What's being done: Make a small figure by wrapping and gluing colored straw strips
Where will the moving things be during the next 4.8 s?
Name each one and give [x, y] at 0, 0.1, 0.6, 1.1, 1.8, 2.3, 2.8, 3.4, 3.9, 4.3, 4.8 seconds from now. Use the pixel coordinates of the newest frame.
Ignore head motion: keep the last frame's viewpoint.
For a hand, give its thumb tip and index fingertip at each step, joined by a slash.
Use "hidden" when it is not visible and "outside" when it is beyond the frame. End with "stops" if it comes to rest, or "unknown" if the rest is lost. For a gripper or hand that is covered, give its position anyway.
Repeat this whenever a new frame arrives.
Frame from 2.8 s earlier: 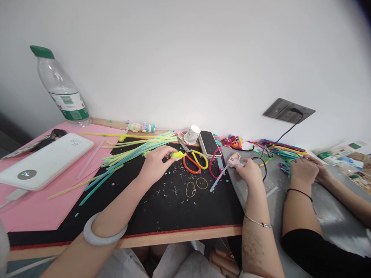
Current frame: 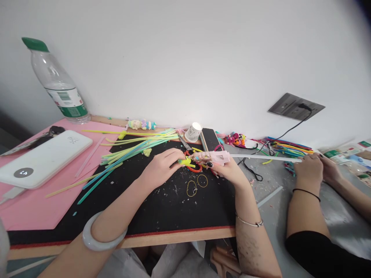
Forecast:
pink hot glue gun: [216, 158] [216, 158] [232, 148] [236, 160] [240, 164] stops
right hand: [209, 164]/[211, 166] [208, 164]/[208, 163] [226, 156]/[224, 154] [245, 170]/[243, 160] [192, 158]/[192, 160] [192, 154]/[193, 156] [192, 153]/[189, 156] [187, 164]/[183, 153] [187, 165]/[184, 156] stops

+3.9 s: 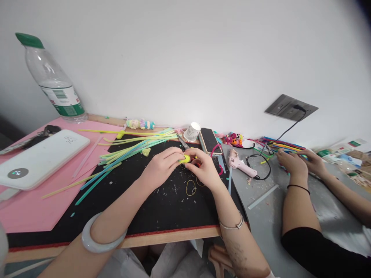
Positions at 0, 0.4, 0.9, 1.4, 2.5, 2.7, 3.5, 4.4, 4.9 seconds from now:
small yellow pipe-cleaner figure: [185, 159] [186, 161] [186, 160] [185, 157] [181, 157] [181, 156] [182, 158] [174, 153] [172, 146]
left hand: [181, 161]/[186, 161] [182, 162]/[186, 163] [182, 161]/[186, 161] [186, 163]/[184, 150] [185, 159]/[180, 156] [184, 160]/[180, 155] [184, 162]/[182, 157] [178, 154]/[175, 152] [172, 148]/[168, 146]
right hand: [186, 164]/[184, 156] [186, 166]/[185, 159] [186, 165]/[185, 157] [188, 161]/[187, 155] [186, 164]/[184, 152] [187, 162]/[185, 152] [186, 162]/[186, 157] [180, 156]/[176, 151] [191, 149]/[191, 155]

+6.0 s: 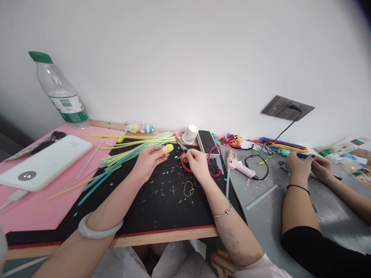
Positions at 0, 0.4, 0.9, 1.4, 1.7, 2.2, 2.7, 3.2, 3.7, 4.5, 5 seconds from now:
small yellow pipe-cleaner figure: [169, 148] [168, 148] [168, 149] [171, 151] [175, 153] [176, 155] [175, 155] [174, 153] [173, 156] stops
left hand: [168, 149]/[166, 148] [168, 149]/[166, 148] [168, 149]/[166, 149] [171, 151]/[169, 150] [176, 156]/[172, 153] [178, 158]/[174, 156] [177, 157]/[173, 156] [175, 156]/[173, 153] stops
right hand: [187, 153]/[184, 159] [184, 155]/[184, 158] [183, 156]/[184, 159] [187, 151]/[191, 160] [186, 151]/[183, 157] [181, 153]/[180, 155] [179, 154]/[178, 155] [184, 152]/[181, 148] [180, 156]/[177, 156] [180, 156]/[177, 158] [182, 153]/[181, 162]

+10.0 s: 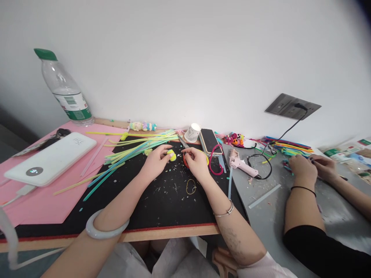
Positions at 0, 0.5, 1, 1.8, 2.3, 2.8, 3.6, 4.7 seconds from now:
small yellow pipe-cleaner figure: [172, 155] [174, 156] [172, 154] [174, 155] [171, 151] [168, 144] [172, 147] [173, 156]
left hand: [173, 155]/[173, 148] [175, 160]/[178, 152] [175, 154]/[175, 149] [178, 155]/[177, 149] [174, 150]/[173, 147] [167, 145]/[165, 143] [173, 151]/[172, 143] [174, 160]/[175, 153]

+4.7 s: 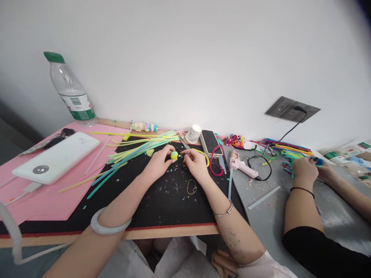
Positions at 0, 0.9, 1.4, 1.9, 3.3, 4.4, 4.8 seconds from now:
left hand: [175, 160]/[176, 153] [171, 154]/[172, 146] [171, 158]/[174, 150] [178, 156]/[175, 143] [174, 159]/[174, 154] [143, 146]/[147, 143] [142, 147]/[146, 144]
right hand: [187, 157]/[181, 154] [188, 156]/[182, 153] [188, 156]/[182, 153] [185, 154]/[182, 151] [186, 151]/[181, 151] [192, 149]/[193, 160] [192, 150]/[192, 160]

